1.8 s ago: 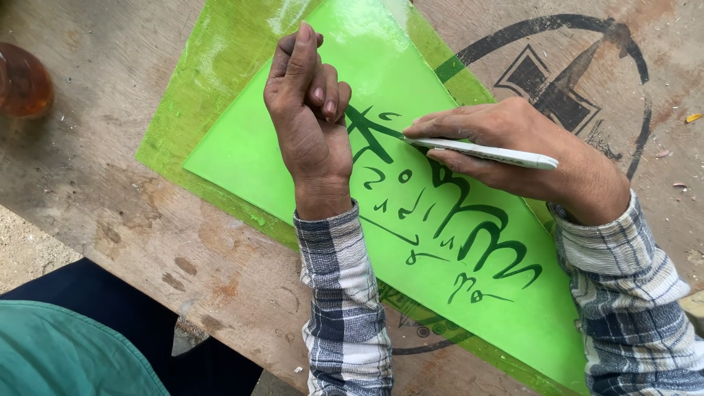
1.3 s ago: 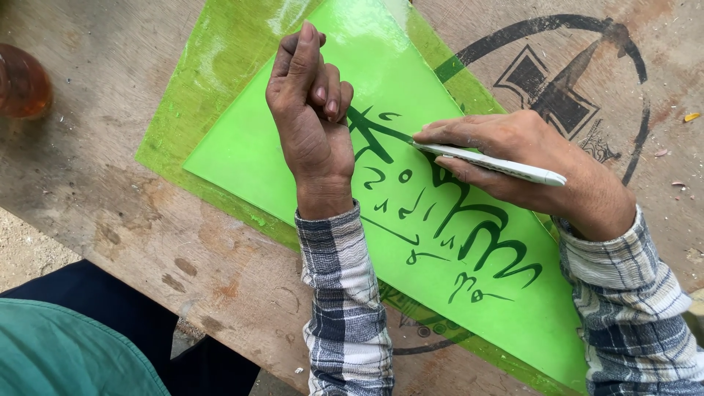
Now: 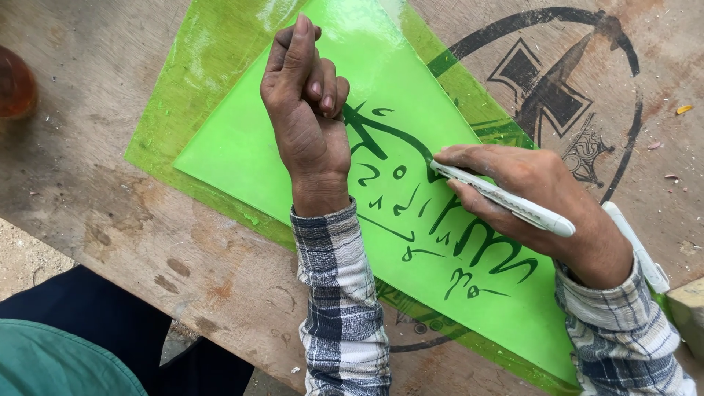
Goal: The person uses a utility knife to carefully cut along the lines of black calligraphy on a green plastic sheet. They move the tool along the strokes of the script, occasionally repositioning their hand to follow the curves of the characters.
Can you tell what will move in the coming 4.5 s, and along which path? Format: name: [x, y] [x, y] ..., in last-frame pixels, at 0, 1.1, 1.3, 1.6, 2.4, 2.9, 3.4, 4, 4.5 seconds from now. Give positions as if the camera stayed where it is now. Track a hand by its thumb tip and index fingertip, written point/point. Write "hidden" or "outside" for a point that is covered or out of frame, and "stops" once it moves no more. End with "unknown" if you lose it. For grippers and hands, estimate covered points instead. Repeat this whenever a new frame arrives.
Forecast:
white utility knife: [503, 198] [426, 121] [423, 125] [425, 122] [428, 117] [437, 112] [446, 111] [459, 117] [473, 123]
left hand: [298, 39]/[312, 39] [273, 38]/[289, 38] [273, 39]/[289, 39] [273, 38]/[289, 38] [274, 35]/[292, 38] stops
right hand: [453, 188]/[442, 154] [379, 125]/[366, 96] [379, 125]/[363, 97] [379, 124]/[365, 97] [383, 127]/[364, 99] [394, 128]/[369, 100] [401, 128]/[375, 101] [414, 133]/[387, 105] [425, 137]/[400, 107]

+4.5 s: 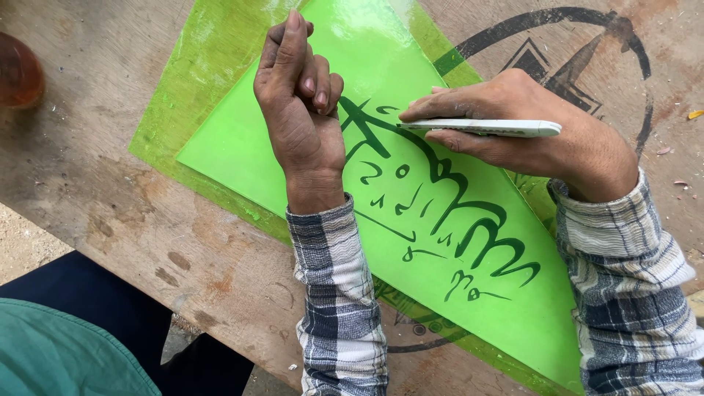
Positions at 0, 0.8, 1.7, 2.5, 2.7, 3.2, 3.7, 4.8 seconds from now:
white utility knife: [481, 126] [501, 143] [518, 170] [524, 185] [527, 185] [534, 169] [532, 144] [539, 158]
left hand: [288, 31]/[304, 36] [294, 29]/[309, 37] [297, 30]/[315, 38] [302, 29]/[316, 37] stops
right hand: [433, 139]/[408, 109] [450, 152]/[429, 119] [467, 173]/[450, 134] [471, 180]/[460, 149] [471, 181]/[459, 148] [479, 180]/[458, 149] [486, 169]/[448, 146] [489, 173]/[453, 147]

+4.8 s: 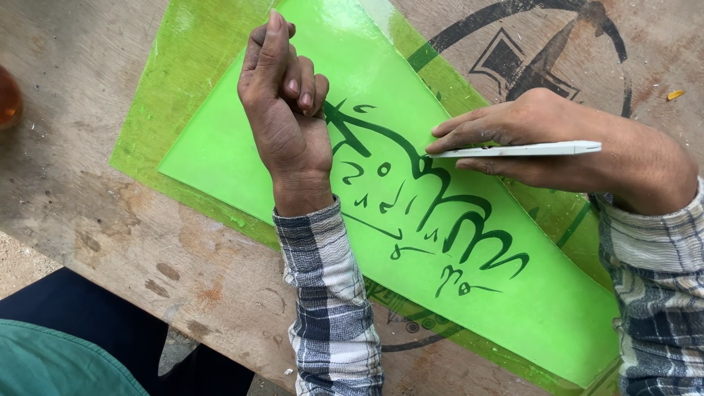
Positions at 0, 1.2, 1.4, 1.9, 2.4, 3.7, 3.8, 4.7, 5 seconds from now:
white utility knife: [516, 151] [501, 192] [500, 194] [499, 207] [485, 223] [487, 170] [481, 160] [481, 230] [477, 230]
left hand: [268, 33]/[284, 39] [274, 35]/[290, 39] [275, 35]/[291, 39] [275, 36]/[292, 38] [278, 37]/[292, 39] [285, 39]/[301, 40] [285, 40]/[301, 40] [280, 36]/[295, 39] [279, 36]/[295, 39]
right hand: [468, 168]/[432, 144] [448, 186]/[444, 152] [448, 187]/[445, 153] [450, 184]/[449, 159] [447, 195]/[449, 163] [428, 156]/[477, 127] [418, 153]/[471, 123] [449, 197]/[452, 163] [444, 201]/[449, 165]

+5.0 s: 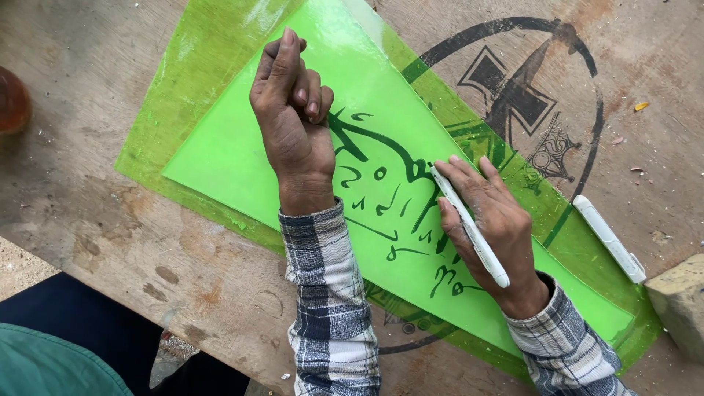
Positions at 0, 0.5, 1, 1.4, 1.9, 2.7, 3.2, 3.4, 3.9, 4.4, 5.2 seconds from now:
white utility knife: [470, 225] [464, 229] [461, 232] [471, 232] [490, 225] [543, 184] [429, 175] [397, 164] [399, 167] [394, 169] [379, 178]
left hand: [284, 47]/[297, 50] [284, 48]/[299, 49] [285, 50]/[300, 51] [283, 49]/[298, 50] [270, 55]/[286, 57] [237, 58]/[257, 61] [229, 63]/[248, 62] [231, 63]/[250, 62] [237, 62]/[255, 61] stops
right hand: [438, 199]/[442, 166] [436, 201]/[439, 169] [435, 204]/[438, 168] [442, 203]/[443, 169] [452, 204]/[444, 170] [498, 169]/[472, 154] [385, 162]/[379, 138] [360, 151]/[352, 125] [361, 155]/[355, 127] [356, 151]/[349, 126] [350, 154]/[354, 128]

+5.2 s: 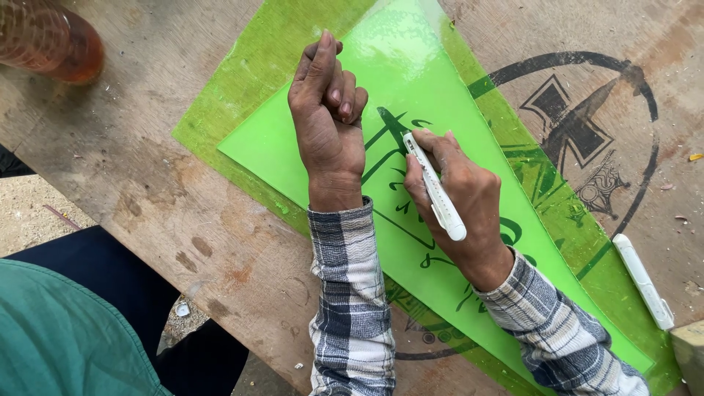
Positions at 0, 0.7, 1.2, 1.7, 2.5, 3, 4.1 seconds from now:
white utility knife: [433, 185] [455, 176] [458, 177] [457, 182] [462, 188] [467, 193] [485, 204]
right hand: [409, 156]/[417, 132] [418, 158]/[418, 128] [421, 165]/[418, 131] [422, 169]/[416, 133] [426, 176]/[419, 140] [431, 181]/[422, 144] [447, 195]/[432, 161]

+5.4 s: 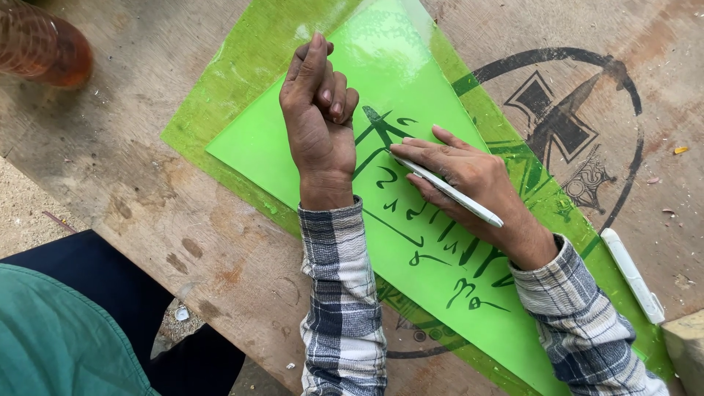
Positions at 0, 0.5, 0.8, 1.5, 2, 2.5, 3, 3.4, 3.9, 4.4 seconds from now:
white utility knife: [448, 190] [452, 189] [457, 191] [472, 175] [479, 160] [481, 146] [479, 150] [476, 146] [454, 186] [446, 166]
left hand: [314, 49]/[326, 51] [313, 48]/[328, 50] [320, 48]/[337, 46] stops
right hand: [408, 179]/[393, 147] [416, 186]/[396, 151] [418, 189]/[399, 151] [430, 184]/[402, 152] [438, 176]/[410, 153] [440, 174]/[406, 156] [440, 180]/[403, 158] [430, 179]/[401, 155] [413, 185]/[395, 158] [404, 179]/[379, 158]

